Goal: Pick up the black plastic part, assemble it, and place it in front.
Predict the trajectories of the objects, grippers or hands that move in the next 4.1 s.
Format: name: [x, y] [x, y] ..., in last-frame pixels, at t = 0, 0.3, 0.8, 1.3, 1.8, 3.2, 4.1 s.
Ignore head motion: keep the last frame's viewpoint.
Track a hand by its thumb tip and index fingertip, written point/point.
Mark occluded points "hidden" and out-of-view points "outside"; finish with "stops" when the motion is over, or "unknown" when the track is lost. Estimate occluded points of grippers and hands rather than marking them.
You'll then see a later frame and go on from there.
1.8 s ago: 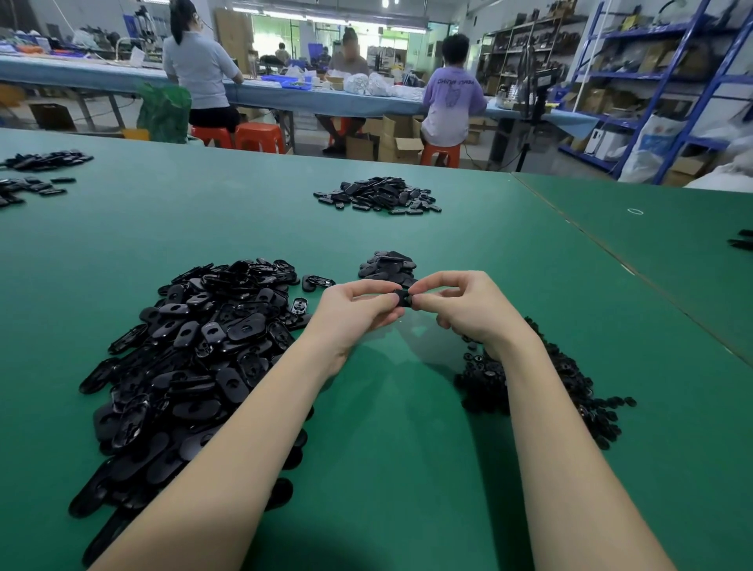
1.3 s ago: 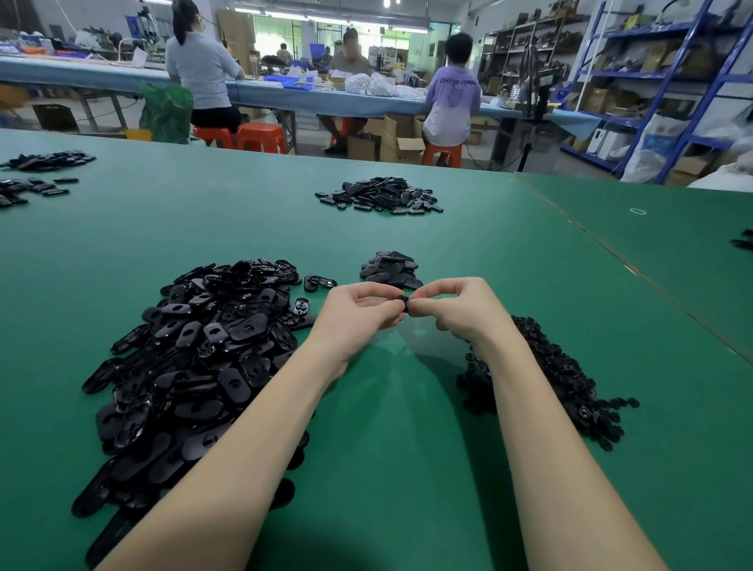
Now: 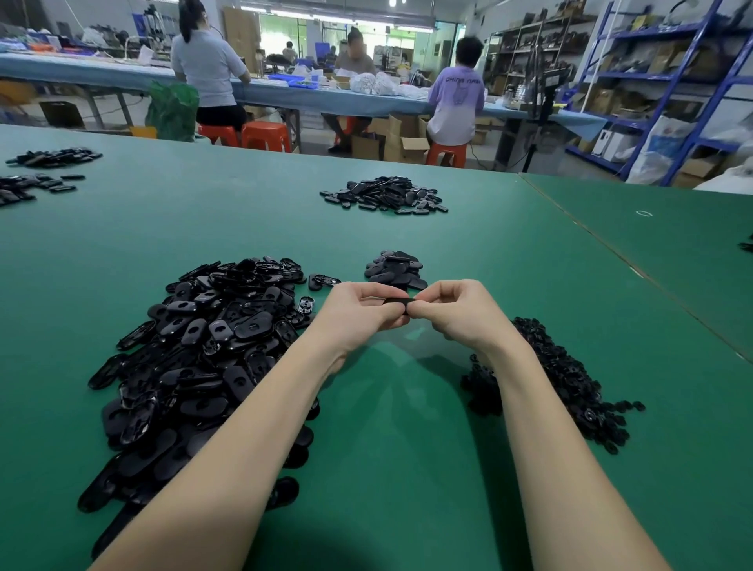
black oval plastic part: [399, 301] [401, 301] [404, 297] [401, 294] [405, 297] [402, 282] [353, 294]
left hand: [400, 312]/[407, 301] [402, 311]/[409, 298] [398, 308]/[409, 291] [398, 305]/[405, 285] [402, 309]/[410, 289] [397, 293]/[405, 279] [322, 282]/[317, 277]
right hand: [410, 309]/[416, 309] [410, 309]/[417, 307] [414, 301]/[416, 299] [412, 291]/[412, 290] [418, 296]/[414, 294] [416, 285]/[422, 287] [393, 308]/[394, 314]

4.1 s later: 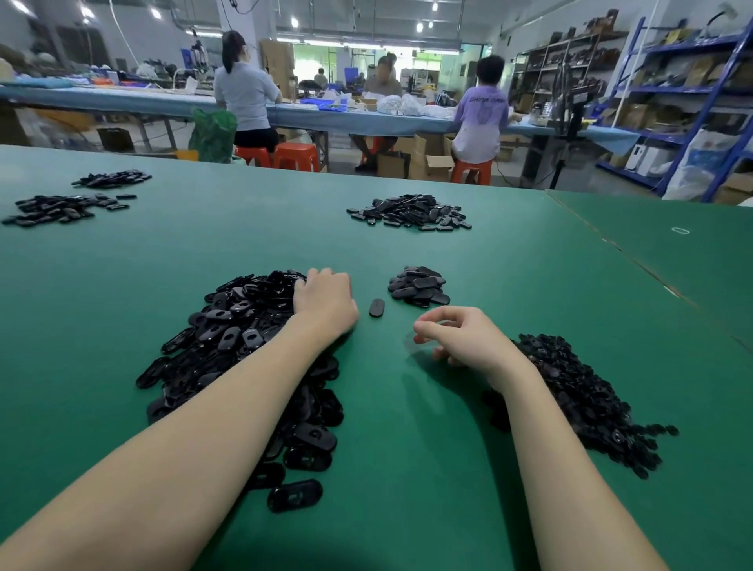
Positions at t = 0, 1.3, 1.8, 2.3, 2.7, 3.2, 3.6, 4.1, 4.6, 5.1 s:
black oval plastic part: hidden hidden hidden [417, 330] [427, 325] [428, 325] [426, 325] [422, 319] [405, 310] [417, 309]
small round black insert: hidden hidden hidden hidden hidden [467, 344] [463, 346] [451, 324] [417, 310] [425, 308]
left hand: [348, 295]/[343, 290] [331, 352]/[339, 340] [331, 334]/[336, 323] [415, 324]/[415, 323] [414, 337]/[423, 322] [418, 336]/[422, 323] [415, 337]/[420, 323] [412, 330]/[411, 320] [404, 323]/[399, 304] [410, 309]/[408, 300]
right hand: [416, 321]/[416, 327] [405, 334]/[407, 339] [406, 336]/[407, 339] [482, 331]/[477, 337] [498, 344]/[491, 336] [491, 339]/[485, 339] [466, 342]/[465, 339] [453, 323]/[453, 324] [421, 316]/[419, 313] [428, 312]/[428, 308]

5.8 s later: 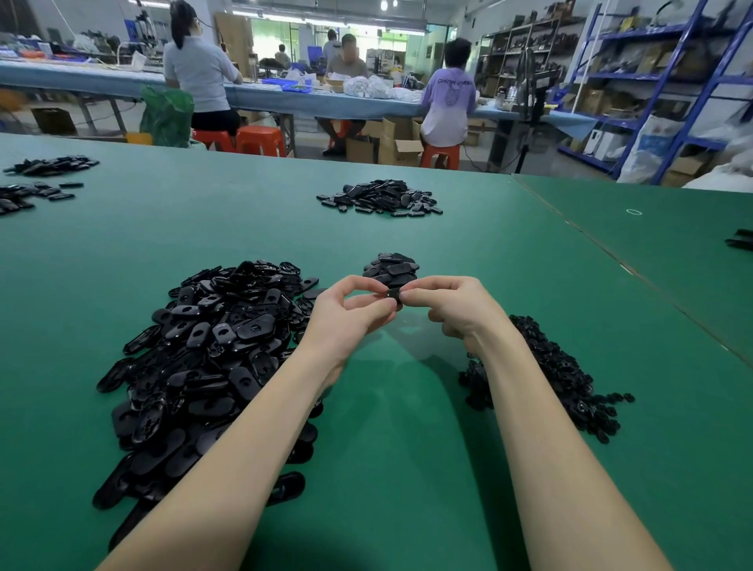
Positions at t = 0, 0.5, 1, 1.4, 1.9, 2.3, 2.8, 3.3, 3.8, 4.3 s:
black oval plastic part: [393, 297] [394, 301] [390, 304] [388, 309] [388, 307] [396, 281] hidden hidden hidden hidden
left hand: [395, 304]/[387, 292] [390, 307]/[384, 297] [388, 312]/[386, 297] [388, 317]/[383, 307] [388, 318]/[387, 303] [394, 284]/[398, 271] [409, 310]/[407, 300] [311, 300]/[321, 295] [307, 324]/[316, 302] [307, 322]/[314, 312]
right hand: [401, 295]/[403, 292] [396, 301]/[403, 295] [393, 309]/[401, 305] [396, 315]/[405, 315] [398, 309]/[404, 306] [424, 298]/[424, 297] [421, 298]/[419, 300] [401, 312]/[400, 315] [391, 322]/[390, 324] [389, 324]/[389, 326]

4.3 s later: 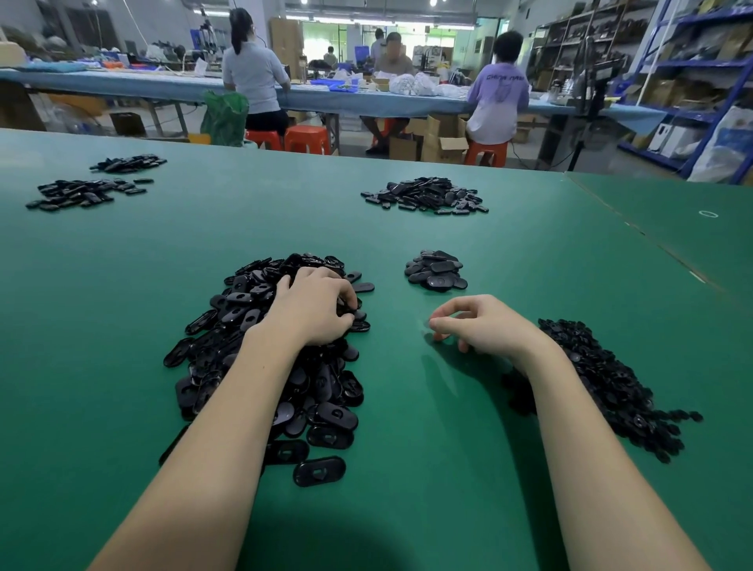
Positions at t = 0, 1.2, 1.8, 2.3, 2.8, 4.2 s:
black oval plastic part: hidden [446, 319] [444, 320] [436, 311] [432, 307] [425, 302]
small round black insert: hidden [489, 313] [486, 316] [454, 294] [448, 298] [430, 301]
left hand: [350, 314]/[357, 305] [443, 323]/[447, 307] [442, 320]/[444, 305] [436, 310]/[437, 294] [432, 308]/[434, 292] [430, 302]/[429, 287]
right hand: [431, 320]/[431, 323] [489, 286]/[484, 292] [491, 312]/[487, 309] [460, 292]/[454, 294] [451, 302]/[447, 296] [432, 305]/[431, 301]

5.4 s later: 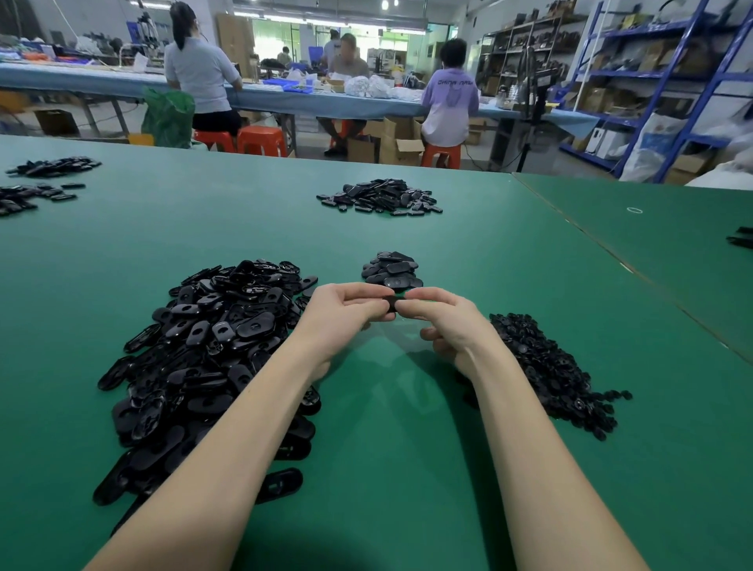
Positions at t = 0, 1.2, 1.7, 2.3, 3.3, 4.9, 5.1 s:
black oval plastic part: [392, 304] [392, 301] [396, 305] [394, 301] [393, 260] hidden hidden
black oval plastic part: hidden hidden hidden hidden hidden [373, 278] [417, 302]
left hand: [385, 306]/[393, 294] [393, 306]/[395, 295] [401, 314]/[398, 301] [396, 309]/[395, 298] [399, 257]/[389, 254] [415, 330]/[403, 322] [413, 321]/[406, 320]
right hand: [396, 305]/[403, 299] [396, 307]/[406, 305] [403, 312]/[417, 309] [394, 309]/[412, 307] [426, 286]/[422, 292] [374, 283]/[375, 283] [424, 305]/[421, 304]

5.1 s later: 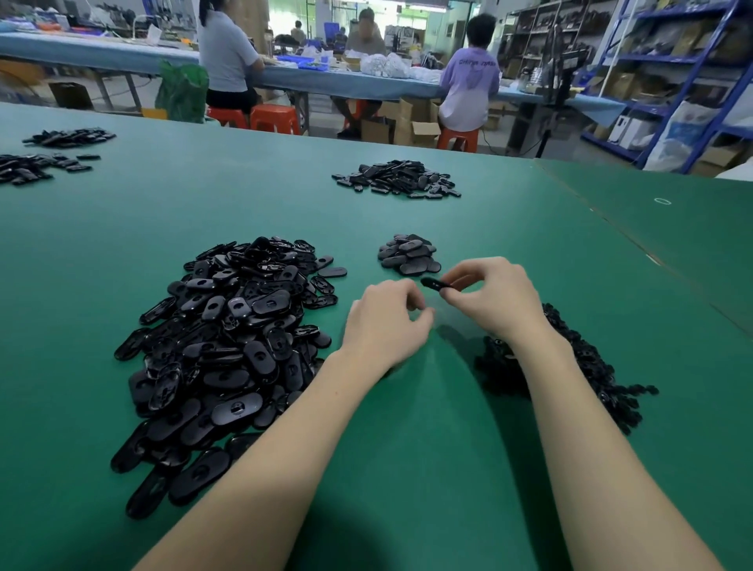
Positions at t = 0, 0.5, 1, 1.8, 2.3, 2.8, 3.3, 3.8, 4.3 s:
black oval plastic part: [437, 285] [431, 294] [426, 294] [430, 296] stops
small round black insert: hidden hidden [478, 318] [443, 289] [441, 292] hidden hidden hidden hidden
left hand: [432, 304]/[424, 303] [427, 297]/[424, 288] [418, 313]/[422, 293] [421, 310]/[419, 295] [422, 301]/[420, 290] [426, 295]/[425, 290] stops
right hand: [443, 288]/[441, 287] [458, 292]/[448, 282] [482, 314]/[479, 311] [450, 289]/[445, 290] [444, 292]/[446, 294] [436, 298]/[441, 299] [437, 300]/[441, 302] [431, 299]/[437, 298] [425, 292]/[433, 298]

